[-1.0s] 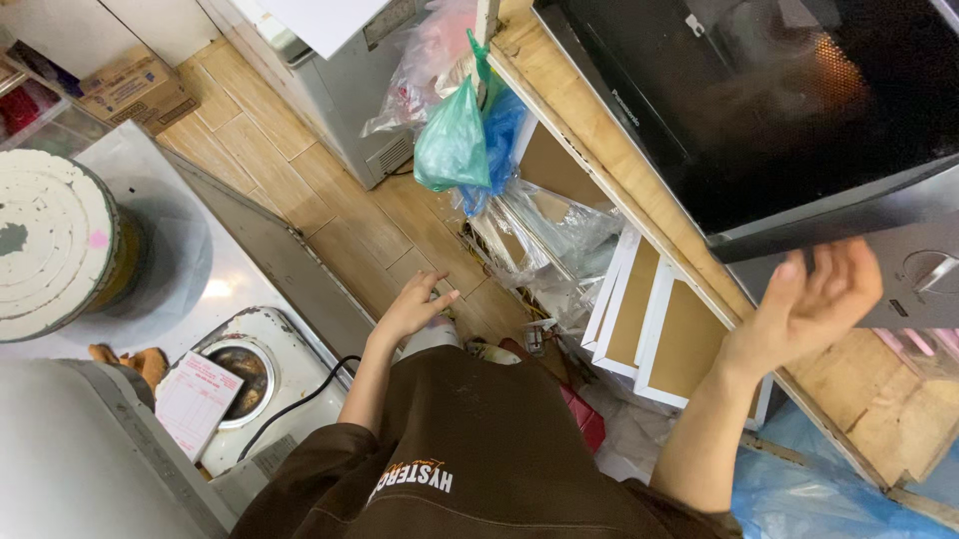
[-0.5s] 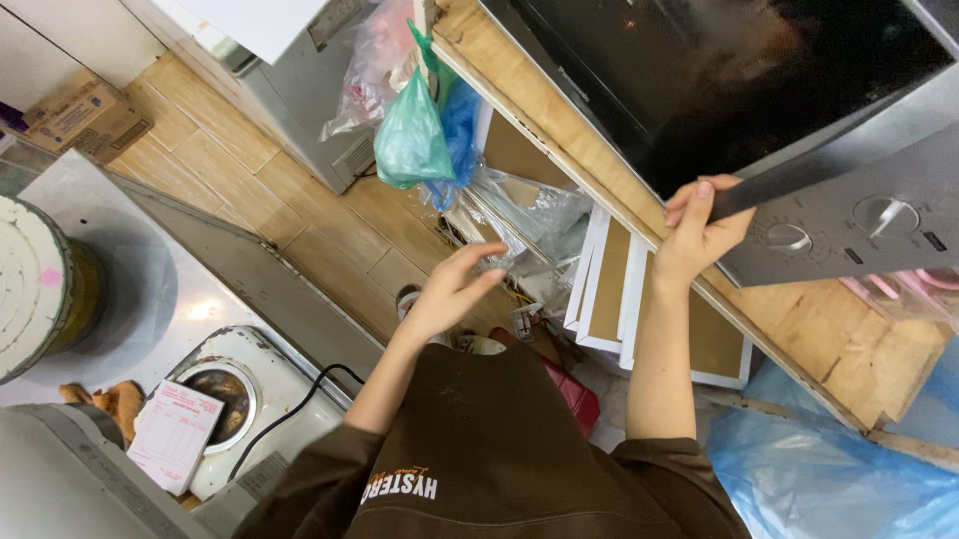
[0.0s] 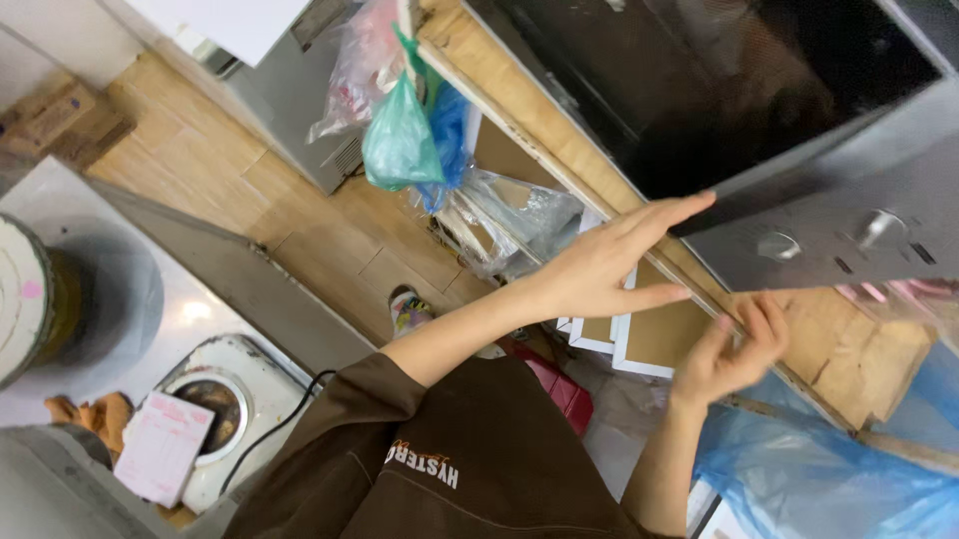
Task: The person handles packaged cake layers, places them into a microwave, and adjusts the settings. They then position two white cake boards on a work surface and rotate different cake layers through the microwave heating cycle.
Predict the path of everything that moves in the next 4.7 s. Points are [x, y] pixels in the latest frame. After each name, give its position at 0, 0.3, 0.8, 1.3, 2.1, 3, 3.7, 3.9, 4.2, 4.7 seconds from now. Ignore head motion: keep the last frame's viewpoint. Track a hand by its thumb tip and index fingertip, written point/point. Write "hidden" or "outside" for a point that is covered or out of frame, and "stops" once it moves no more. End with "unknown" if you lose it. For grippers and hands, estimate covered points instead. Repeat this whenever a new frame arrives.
white square cake board: [237, 21] [237, 21] [237, 21] [237, 21] [237, 21] [204, 65] [198, 74] [188, 77] [180, 63] [154, 38]
left hand: [682, 293]/[701, 193] [545, 298]/[543, 259] [450, 290]/[434, 256] [280, 243]/[272, 222] [23, 77]/[31, 72] outside outside outside outside outside
right hand: [722, 310]/[745, 297] [602, 262]/[600, 250] [451, 211]/[431, 175] [290, 198]/[275, 176] [169, 8]/[213, 1] [53, 5]/outside [51, 17]/[81, 7] [46, 19]/[81, 12] [51, 17]/[89, 22] [2, 190]/[26, 217]

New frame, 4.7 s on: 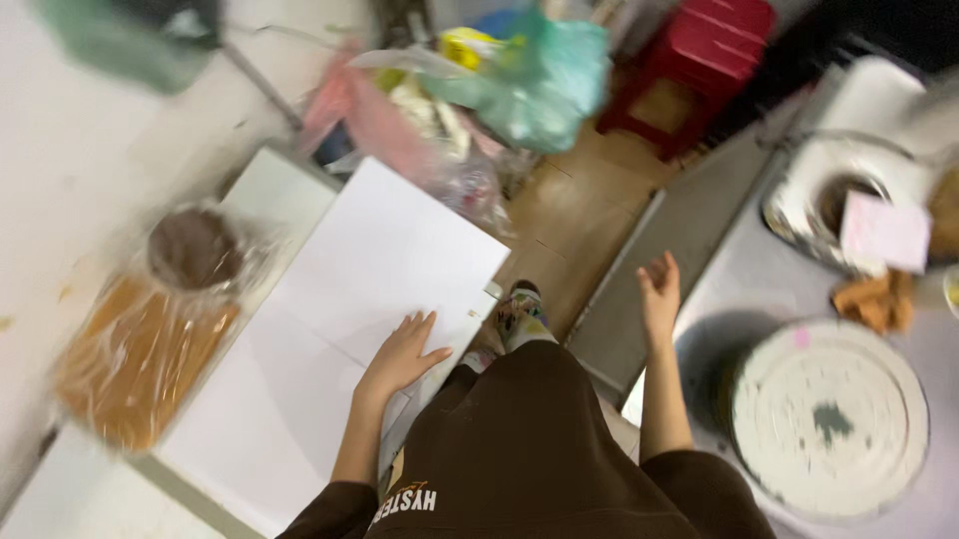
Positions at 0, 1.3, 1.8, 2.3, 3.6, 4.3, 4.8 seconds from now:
white square cake board: [390, 269] [353, 297] stops
left hand: [451, 349]/[430, 310] [839, 2]/outside outside outside outside outside outside
right hand: [639, 268]/[664, 248] [833, 58]/[824, 44] outside outside outside outside outside

